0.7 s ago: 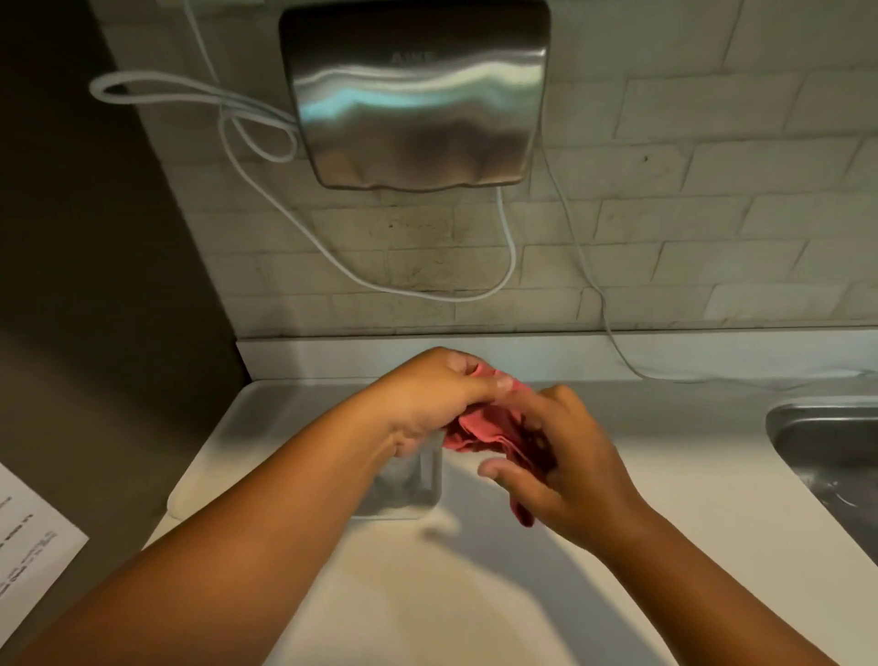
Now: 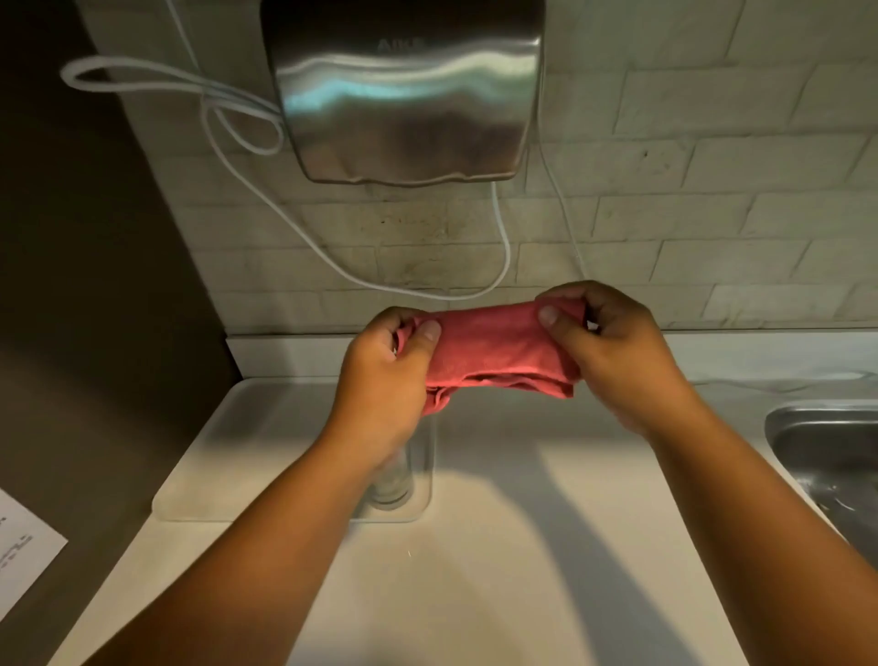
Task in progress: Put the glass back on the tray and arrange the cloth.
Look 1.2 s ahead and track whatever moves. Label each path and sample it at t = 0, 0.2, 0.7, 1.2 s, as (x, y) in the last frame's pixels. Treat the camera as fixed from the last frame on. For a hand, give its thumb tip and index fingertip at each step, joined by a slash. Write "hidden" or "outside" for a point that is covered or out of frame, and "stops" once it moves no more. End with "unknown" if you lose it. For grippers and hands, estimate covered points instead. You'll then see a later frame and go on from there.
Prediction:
red cloth: (491, 349) (504, 400) (502, 450) (487, 434)
left hand: (430, 326)/(443, 328) (451, 381)/(458, 370) (464, 438)/(462, 418) (495, 469)/(481, 422)
right hand: (548, 312)/(543, 304) (542, 373)/(537, 360) (530, 437)/(533, 414) (507, 464)/(504, 427)

